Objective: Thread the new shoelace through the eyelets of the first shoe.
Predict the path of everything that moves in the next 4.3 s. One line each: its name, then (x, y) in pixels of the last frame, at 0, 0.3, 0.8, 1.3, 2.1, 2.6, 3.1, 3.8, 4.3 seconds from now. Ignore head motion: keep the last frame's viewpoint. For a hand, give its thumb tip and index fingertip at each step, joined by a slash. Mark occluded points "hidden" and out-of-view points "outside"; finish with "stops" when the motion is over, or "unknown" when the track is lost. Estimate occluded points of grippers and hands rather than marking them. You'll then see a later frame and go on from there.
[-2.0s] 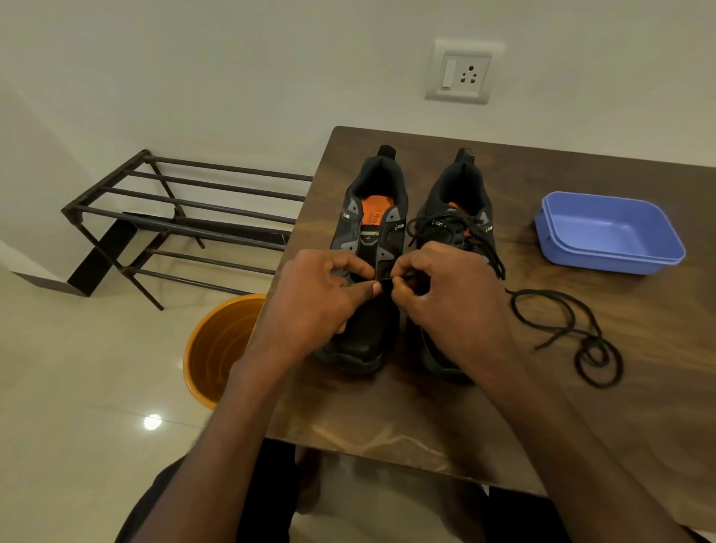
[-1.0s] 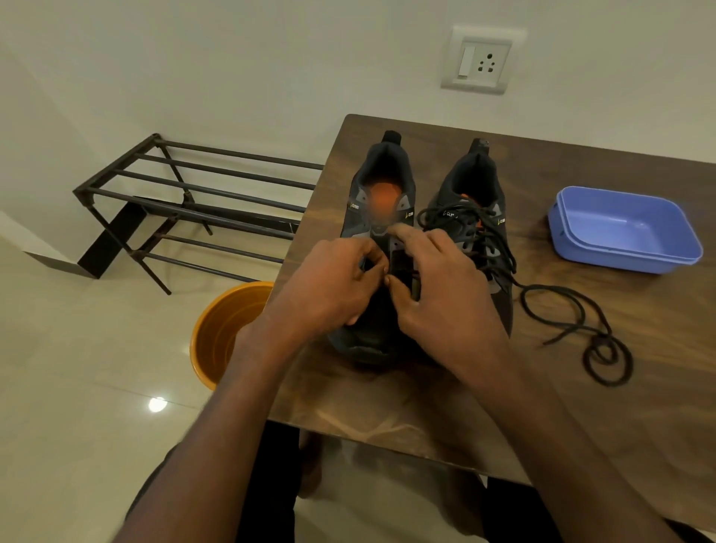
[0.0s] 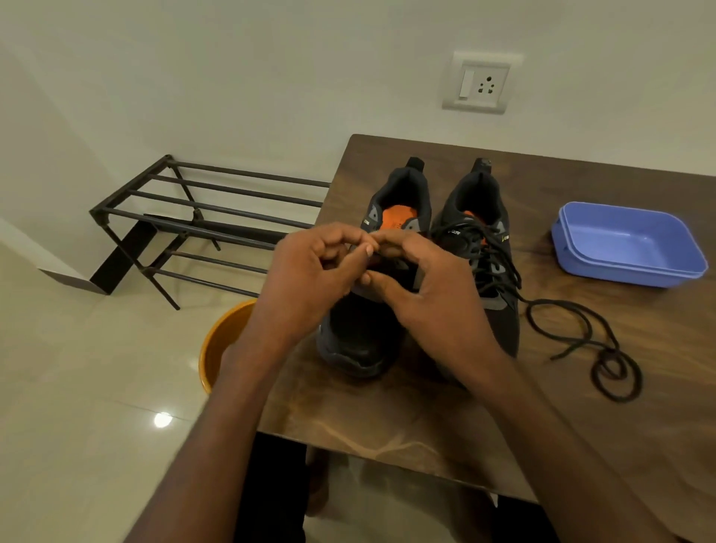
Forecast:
black shoelace: (587, 334) (586, 335) (580, 336) (578, 338) (576, 339) (578, 338) (577, 338) (589, 342) (600, 351)
left hand: (364, 250)/(370, 244) (375, 270)/(360, 259) (367, 263)/(362, 272) (368, 263)/(359, 271) (354, 281)/(359, 243) (349, 284)/(381, 244) (354, 281)/(362, 235) (356, 269)/(349, 264) (363, 247)/(350, 228)
right hand: (367, 274)/(368, 241) (392, 252)/(389, 243) (390, 273)/(380, 249) (380, 281)/(379, 272) (383, 285)/(376, 279) (377, 280)/(379, 265) (379, 283)/(373, 276) (369, 309)/(393, 235) (368, 305)/(407, 253)

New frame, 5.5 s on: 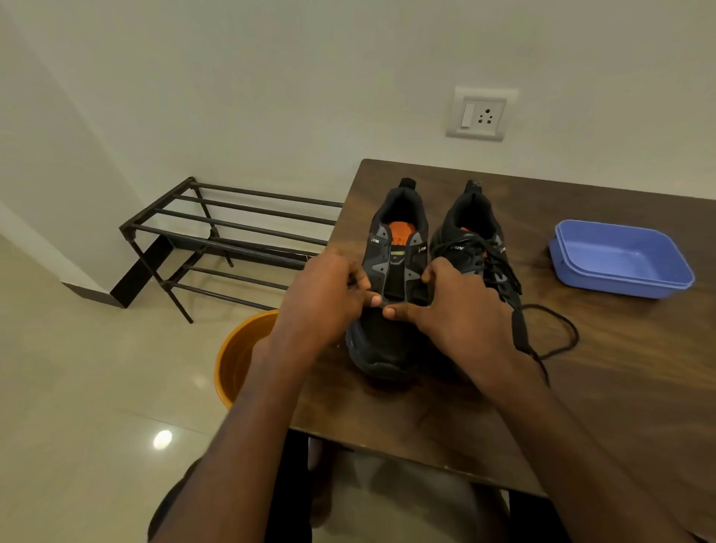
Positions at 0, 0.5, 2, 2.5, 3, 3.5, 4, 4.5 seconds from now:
black shoelace: (565, 322) (555, 313) (375, 248) (363, 188) (381, 391) (385, 397) (381, 396) (380, 393)
left hand: (380, 290)/(372, 289) (380, 248)/(368, 236) (378, 223)/(383, 245) (418, 35)/outside (405, 286)/(384, 252) (400, 291)/(372, 262) (383, 276)/(377, 278) (390, 270)/(384, 267)
right hand: (381, 309)/(425, 281) (385, 308)/(427, 282) (428, 226)/(406, 248) (487, 177)/(463, 147) (413, 293)/(417, 288) (492, 282)/(475, 273) (482, 297)/(476, 246) (416, 290)/(435, 318)

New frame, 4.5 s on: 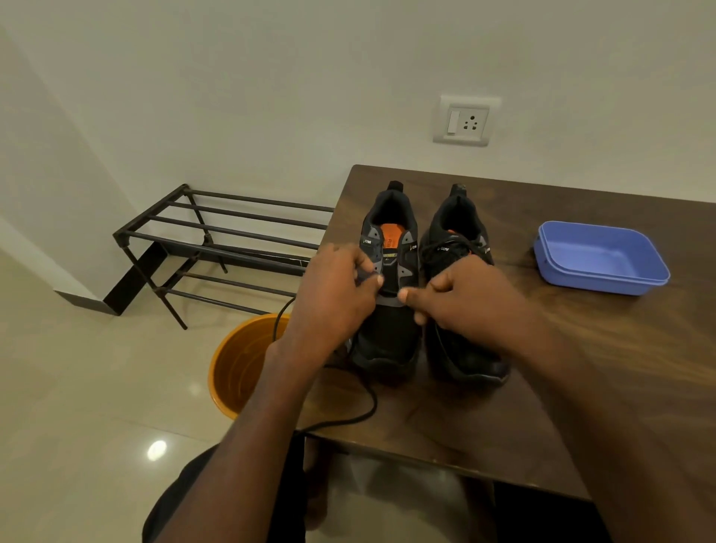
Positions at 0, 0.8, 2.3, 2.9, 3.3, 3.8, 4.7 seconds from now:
black shoelace: (369, 390) (370, 386) (375, 388) (376, 389) (376, 388) (376, 390) (341, 315)
left hand: (377, 271)/(372, 268) (398, 250)/(393, 251) (390, 276)/(378, 236) (387, 276)/(373, 284) (382, 272)/(374, 287) (369, 280)/(373, 267) (288, 186)/(296, 186)
right hand: (402, 289)/(421, 316) (413, 261)/(411, 243) (471, 270)/(465, 263) (395, 275)/(388, 256) (391, 274)/(393, 269) (389, 276)/(387, 275) (383, 288)/(392, 257)

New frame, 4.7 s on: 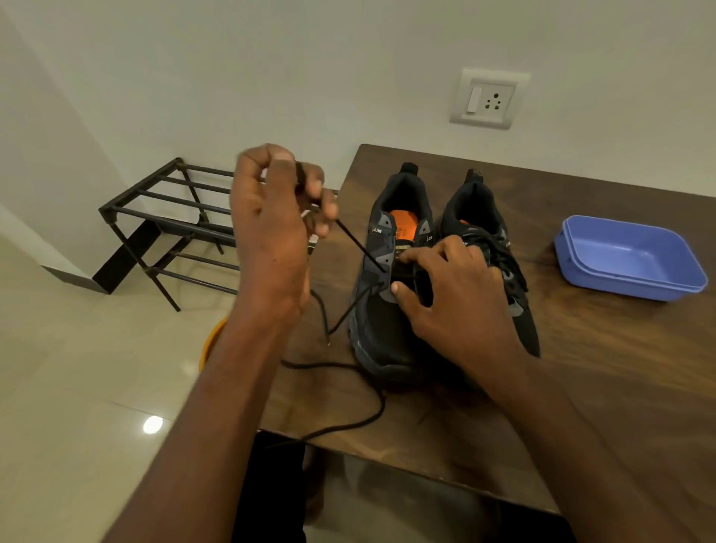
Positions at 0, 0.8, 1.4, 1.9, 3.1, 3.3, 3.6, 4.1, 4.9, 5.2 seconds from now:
black shoelace: (345, 316) (352, 308) (351, 315) (347, 366) (426, 295) (434, 250) (433, 260) (426, 254) (414, 247) (401, 257)
left hand: (288, 163)/(298, 162) (337, 190)/(350, 196) (324, 204)/(338, 210) (351, 222)/(340, 237) (440, 254)/(446, 234) (388, 258)/(390, 264) (430, 268)/(440, 258) (398, 259)/(405, 262) (394, 250)/(403, 247) (393, 251)/(398, 243)
right hand: (393, 285)/(404, 250) (393, 285)/(414, 236) (393, 287)/(410, 237) (352, 293)/(366, 299) (448, 240)/(437, 241) (491, 227)/(488, 229) (447, 245)/(443, 250) (460, 244)/(455, 238) (441, 233)/(433, 226) (411, 251)/(426, 240)

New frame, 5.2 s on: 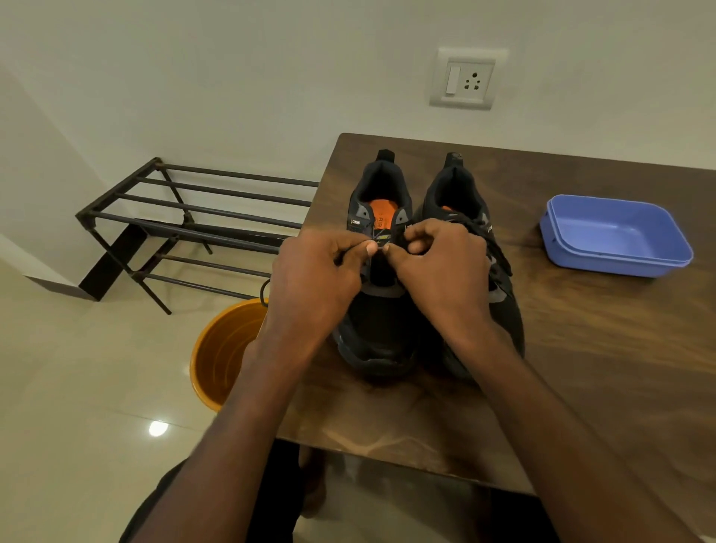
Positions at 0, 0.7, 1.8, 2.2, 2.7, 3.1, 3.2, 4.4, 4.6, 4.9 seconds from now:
black shoelace: (378, 247) (393, 258) (401, 268) (400, 275) (445, 246) (408, 263) (431, 251) (396, 270) (424, 256) (515, 273)
left hand: (368, 242)/(374, 233) (380, 260)/(387, 254) (390, 266)/(398, 263) (386, 262)/(397, 261) (355, 236)/(376, 229) stops
right hand: (388, 241)/(403, 229) (401, 239)/(410, 243) (408, 245)/(408, 252) (410, 268)/(405, 259) (536, 206)/(540, 189) (440, 249)/(428, 245) (519, 215)/(510, 207) (395, 261)/(403, 245) (475, 237)/(480, 235) (391, 264)/(400, 249)

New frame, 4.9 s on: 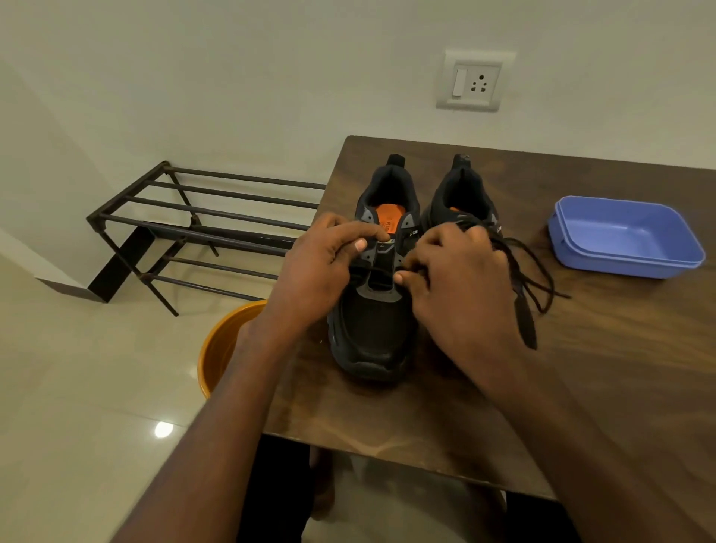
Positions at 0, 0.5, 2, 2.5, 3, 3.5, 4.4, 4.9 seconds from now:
black shoelace: (526, 274) (534, 280) (382, 242) (425, 218) (420, 230) (391, 225) (374, 238) (387, 233)
left hand: (360, 241)/(382, 230) (362, 256)/(377, 223) (340, 194)/(350, 228) (340, 197)/(355, 183) (358, 215)/(361, 212) (355, 217)/(357, 218) (360, 223)/(363, 225) (376, 250)/(357, 242)
right hand: (400, 265)/(409, 250) (412, 264)/(415, 247) (406, 247)/(400, 240) (522, 201)/(518, 193) (489, 237)/(494, 231) (434, 236)/(427, 205) (380, 242)/(370, 217) (404, 228)/(399, 214)

